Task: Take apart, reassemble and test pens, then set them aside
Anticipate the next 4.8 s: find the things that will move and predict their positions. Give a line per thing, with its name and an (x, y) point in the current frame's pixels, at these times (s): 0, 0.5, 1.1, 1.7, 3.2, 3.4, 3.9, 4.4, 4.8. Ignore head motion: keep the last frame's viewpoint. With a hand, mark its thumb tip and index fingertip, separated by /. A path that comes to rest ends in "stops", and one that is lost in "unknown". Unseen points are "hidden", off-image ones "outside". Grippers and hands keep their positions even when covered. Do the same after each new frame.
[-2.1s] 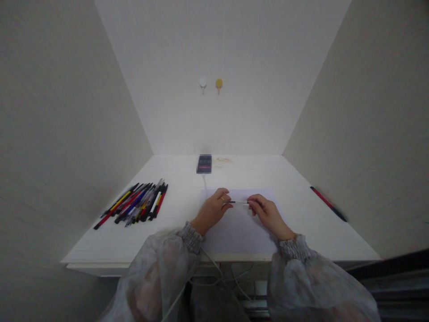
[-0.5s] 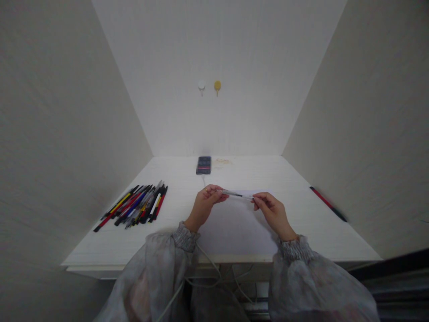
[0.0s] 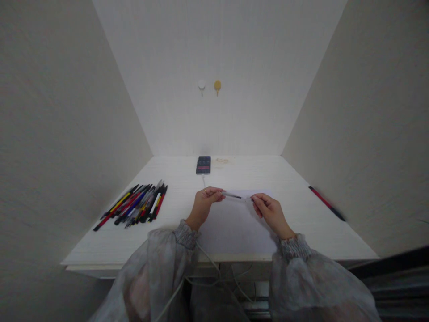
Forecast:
clear ballpoint pen: (240, 197) (239, 194) (240, 194) (240, 197) (246, 193) (255, 189) (256, 190) (257, 191) (258, 187)
left hand: (222, 194)/(223, 191) (221, 191)/(221, 189) (220, 192)/(220, 189) (221, 193)/(221, 189) (228, 200)/(226, 196) (229, 200)/(228, 197) (218, 197)/(217, 198) (219, 205)/(220, 203) (222, 215)/(223, 204)
right hand: (254, 197)/(251, 202) (255, 196)/(252, 197) (255, 197)/(252, 200) (256, 198)/(252, 199) (258, 191)/(256, 187) (269, 177)/(264, 177) (269, 172)/(265, 179) (269, 173)/(264, 178) (267, 172)/(267, 183)

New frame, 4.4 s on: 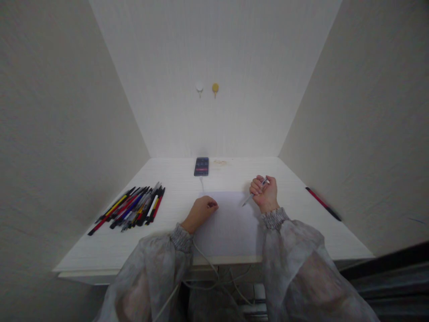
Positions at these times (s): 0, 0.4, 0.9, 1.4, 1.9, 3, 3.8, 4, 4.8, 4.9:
clear ballpoint pen: (255, 192) (256, 189) (244, 182) (229, 186) (232, 186) (231, 186) (227, 192) stops
left hand: (217, 207)/(218, 205) (220, 217)/(221, 205) stops
right hand: (267, 175)/(261, 179) (265, 173)/(265, 184) (243, 176)/(241, 180) (220, 185)/(219, 188) (228, 177)/(222, 187) (234, 175)/(226, 184) (218, 193)/(220, 195) stops

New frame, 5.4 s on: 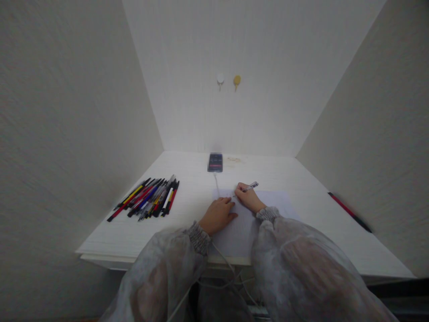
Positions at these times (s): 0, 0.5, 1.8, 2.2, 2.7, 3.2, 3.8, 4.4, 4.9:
clear ballpoint pen: (246, 188) (259, 188) (270, 194) (268, 192) (269, 187) (314, 203) (341, 210) (358, 211) (357, 210)
left hand: (237, 215)/(236, 206) (236, 215)/(236, 206) (229, 196)/(229, 195) (228, 197)/(228, 196) (231, 202)/(231, 203) stops
right hand: (236, 191)/(239, 194) (247, 181)/(246, 180) (283, 174)/(276, 189) (273, 173)/(265, 183) (259, 182)/(255, 183) (309, 207)/(306, 206) (337, 213)/(338, 216) (356, 218)/(354, 220) (355, 215)/(353, 216)

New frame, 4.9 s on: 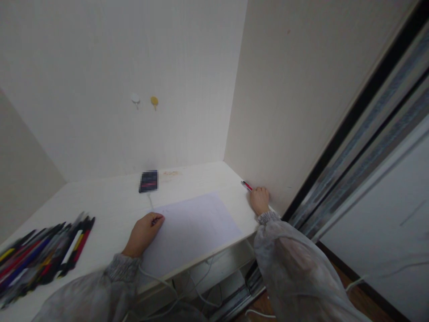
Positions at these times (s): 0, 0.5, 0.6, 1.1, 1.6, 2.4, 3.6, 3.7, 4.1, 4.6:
red pen barrel: (80, 249) (80, 249) (80, 249) (80, 249) (80, 249) (90, 233) (184, 219) (184, 220) (173, 214) (172, 208)
black pen grip section: (92, 224) (92, 224) (92, 224) (92, 224) (92, 224) (97, 221) (164, 210) (164, 213) (155, 209) (155, 208)
left hand: (163, 219)/(163, 219) (163, 219)/(163, 219) (163, 219)/(163, 219) (160, 217)/(163, 219) (132, 219)/(135, 217) (75, 247)/(76, 250) (153, 209)/(159, 204) (156, 211)/(161, 207) (142, 207)/(144, 206) (145, 205)/(145, 209)
right hand: (253, 193)/(254, 194) (254, 193)/(254, 193) (254, 193)/(254, 194) (206, 185)/(208, 189) (176, 203)/(177, 208) (173, 207)/(175, 212) (168, 212)/(165, 221) (167, 215)/(164, 223) (170, 210)/(169, 221) (172, 210)/(174, 212)

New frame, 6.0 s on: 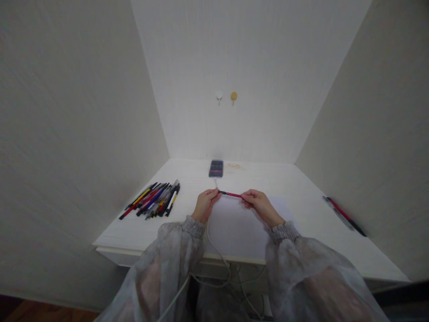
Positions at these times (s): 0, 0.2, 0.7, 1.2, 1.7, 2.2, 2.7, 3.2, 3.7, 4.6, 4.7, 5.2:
red pen barrel: (237, 196) (237, 194) (238, 195) (239, 195) (245, 191) (252, 187) (251, 190) (273, 208) (278, 213) stops
black pen grip section: (222, 192) (220, 192) (222, 192) (223, 191) (219, 190) (214, 187) (219, 190) (225, 197) (227, 199) stops
thin ink refill: hidden hidden hidden hidden (229, 190) (226, 185) (229, 191) (236, 201) (237, 206) (237, 208) (238, 209) (249, 213)
left hand: (219, 189)/(217, 192) (217, 188)/(216, 192) (218, 189)/(216, 192) (216, 188)/(214, 191) (213, 187)/(212, 190) (208, 186)/(207, 187) (212, 188)/(211, 189) (219, 192)/(219, 193) (222, 193)/(221, 196) stops
right hand: (242, 196)/(243, 198) (242, 197)/(245, 197) (241, 196)/(242, 195) (243, 196)/(244, 195) (249, 192)/(251, 189) (256, 188)/(258, 185) (254, 191)/(257, 191) (278, 213)/(272, 208) (279, 210)/(277, 211) (236, 208)/(235, 212) (237, 209)/(236, 214) (255, 217)/(253, 219)

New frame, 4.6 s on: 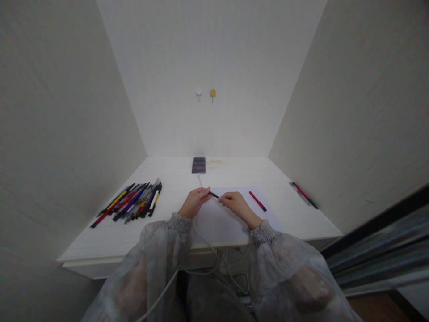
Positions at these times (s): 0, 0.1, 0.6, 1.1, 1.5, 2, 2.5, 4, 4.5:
black pen grip section: (214, 195) (214, 195) (212, 193) (213, 194) (217, 206) (216, 210) (220, 211) stops
thin ink refill: (221, 199) (221, 200) (232, 202) (242, 201) (240, 201) (238, 204) (233, 209) (244, 208) (230, 207)
small metal pen spring: hidden hidden (224, 197) (236, 195) (234, 194) (233, 196) (228, 199) (230, 207) hidden
left hand: (210, 189)/(208, 193) (210, 189)/(208, 193) (208, 188)/(207, 191) (209, 188)/(208, 192) (218, 199)/(215, 198) (222, 204)/(216, 197) (231, 194)/(227, 202) (227, 201)/(222, 204) (219, 204)/(214, 208)
right hand: (220, 199)/(219, 204) (221, 200)/(220, 205) (237, 205)/(235, 208) (246, 203)/(244, 206) (244, 203)/(244, 208) (241, 206)/(241, 212) (235, 211)/(234, 217) (245, 206)/(247, 209) (232, 208)/(233, 207)

